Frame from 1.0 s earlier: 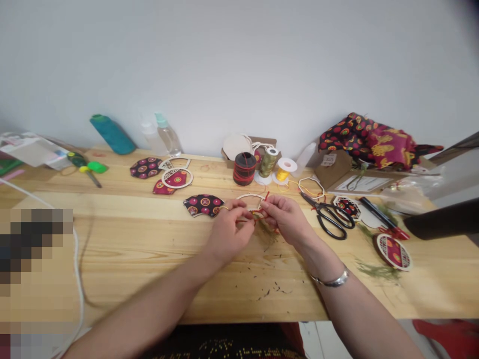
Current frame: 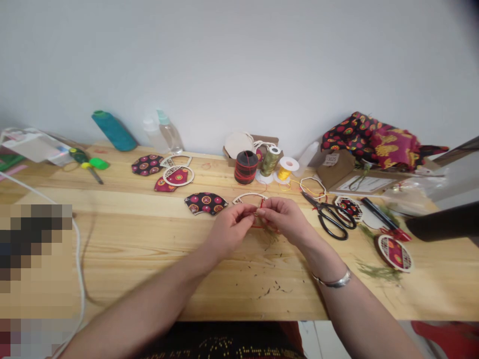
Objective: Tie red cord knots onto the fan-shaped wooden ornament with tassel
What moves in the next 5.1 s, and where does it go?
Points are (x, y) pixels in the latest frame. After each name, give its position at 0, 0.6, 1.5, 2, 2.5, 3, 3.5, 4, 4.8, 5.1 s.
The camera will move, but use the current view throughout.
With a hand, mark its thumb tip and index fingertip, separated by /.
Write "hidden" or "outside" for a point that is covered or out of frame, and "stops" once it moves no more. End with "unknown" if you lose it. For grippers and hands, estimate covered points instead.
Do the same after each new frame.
red and yellow knotted cord: (259, 212) (259, 214) (258, 214) (254, 211) (249, 211) (254, 211) (255, 210) stops
left hand: (256, 217)/(262, 210) (262, 219)/(263, 213) (262, 218)/(261, 217) (253, 207)/(253, 210) (251, 205)/(249, 207) (253, 207)/(251, 209) (257, 210)/(256, 215) (259, 211)/(257, 218) (258, 211)/(257, 217) (256, 210)/(255, 211)
right hand: (256, 210)/(262, 214) (255, 211)/(261, 216) (255, 212)/(262, 215) (260, 206)/(263, 216) (250, 224)/(251, 229) (261, 203)/(259, 208) (253, 208)/(256, 210) (255, 206)/(259, 211) (255, 208)/(259, 213) (261, 203)/(261, 209)

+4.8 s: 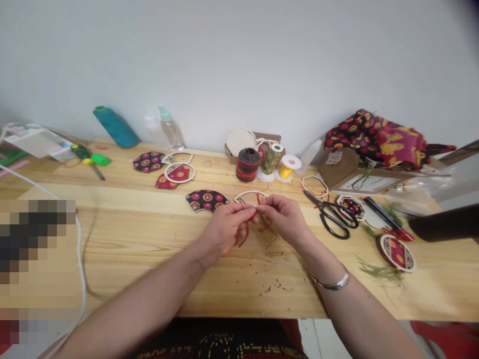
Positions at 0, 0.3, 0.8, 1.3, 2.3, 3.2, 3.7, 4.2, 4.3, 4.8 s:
left hand: (259, 208)/(259, 215) (258, 207)/(256, 209) (264, 219)/(264, 225) (252, 205)/(252, 199) (259, 212)/(262, 213) (252, 203)/(249, 204) (254, 204)/(252, 205) (260, 209)/(260, 214) (261, 210)/(261, 216) (261, 210)/(259, 218)
right hand: (257, 206)/(260, 210) (262, 201)/(263, 206) (262, 197)/(265, 205) (259, 200)/(263, 207) (256, 206)/(260, 210) (253, 220)/(254, 224) (260, 210)/(260, 220) (256, 203)/(260, 210) stops

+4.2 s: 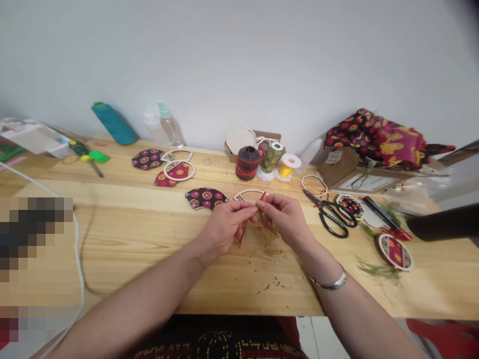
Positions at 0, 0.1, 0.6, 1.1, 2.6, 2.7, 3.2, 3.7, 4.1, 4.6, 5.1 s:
left hand: (260, 207)/(260, 212) (261, 208)/(260, 214) (261, 208)/(259, 216) (259, 208)/(259, 216) (250, 205)/(247, 195) (256, 210)/(254, 194) (262, 212)/(264, 211) (264, 214)/(264, 216) (259, 209)/(259, 212) (252, 200)/(253, 203) (253, 201)/(250, 204)
right hand: (256, 201)/(260, 208) (258, 202)/(262, 209) (258, 201)/(261, 210) (256, 204)/(261, 211) (260, 198)/(265, 208) (258, 200)/(263, 209) (257, 204)/(262, 211) (259, 207)/(264, 213) (259, 203)/(260, 211) (259, 206)/(258, 212) (251, 227)/(250, 233)

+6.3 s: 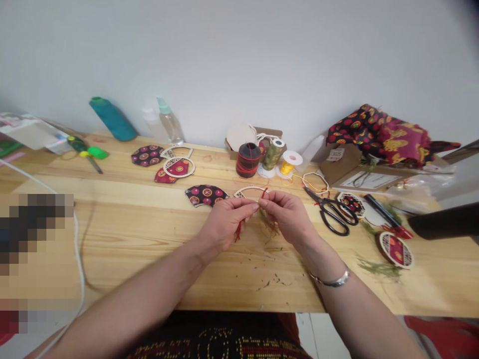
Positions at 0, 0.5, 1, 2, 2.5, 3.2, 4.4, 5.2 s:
left hand: (261, 204)/(261, 206) (261, 205)/(261, 207) (261, 204)/(258, 211) (264, 215)/(266, 222) (261, 207)/(260, 196) (262, 207)/(264, 206) (255, 200)/(256, 203) (254, 198)/(252, 200)
right hand: (257, 199)/(263, 204) (257, 200)/(260, 205) (259, 199)/(261, 207) (263, 193)/(265, 204) (259, 196)/(262, 205) (256, 198)/(260, 206) (259, 201)/(259, 210) (252, 225)/(251, 230)

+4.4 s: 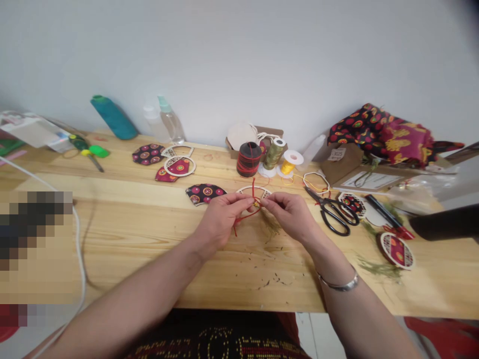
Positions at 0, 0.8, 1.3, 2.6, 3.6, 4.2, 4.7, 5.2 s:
red and yellow knotted cord: (254, 203) (251, 203) (256, 201) (259, 202) (265, 202) (263, 203) stops
left hand: (256, 199)/(256, 202) (255, 197)/(252, 200) (260, 200)/(259, 203) (262, 202)/(261, 206) (264, 216)/(265, 218) (261, 207)/(261, 198) (259, 206)/(264, 205) (264, 208)/(263, 209)
right hand: (260, 200)/(259, 209) (252, 224)/(251, 230) (260, 195)/(256, 198) (258, 199)/(261, 204) (265, 193)/(265, 200) (260, 196)/(263, 203) (258, 200)/(261, 207) (258, 200)/(261, 207)

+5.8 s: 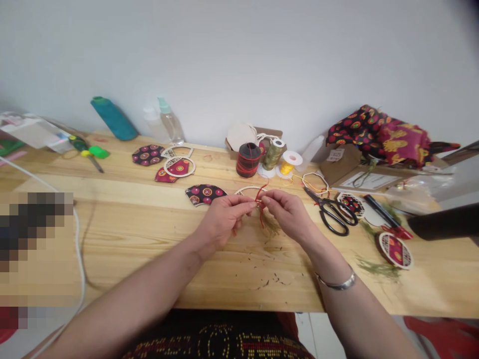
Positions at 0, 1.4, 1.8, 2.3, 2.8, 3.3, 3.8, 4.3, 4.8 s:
left hand: (258, 204)/(256, 205) (258, 205)/(259, 206) (262, 207)/(260, 214) (260, 205)/(260, 209) (261, 206)/(262, 209) (263, 215)/(265, 218) (253, 207)/(253, 207) (263, 208)/(268, 204) (258, 208)/(262, 208)

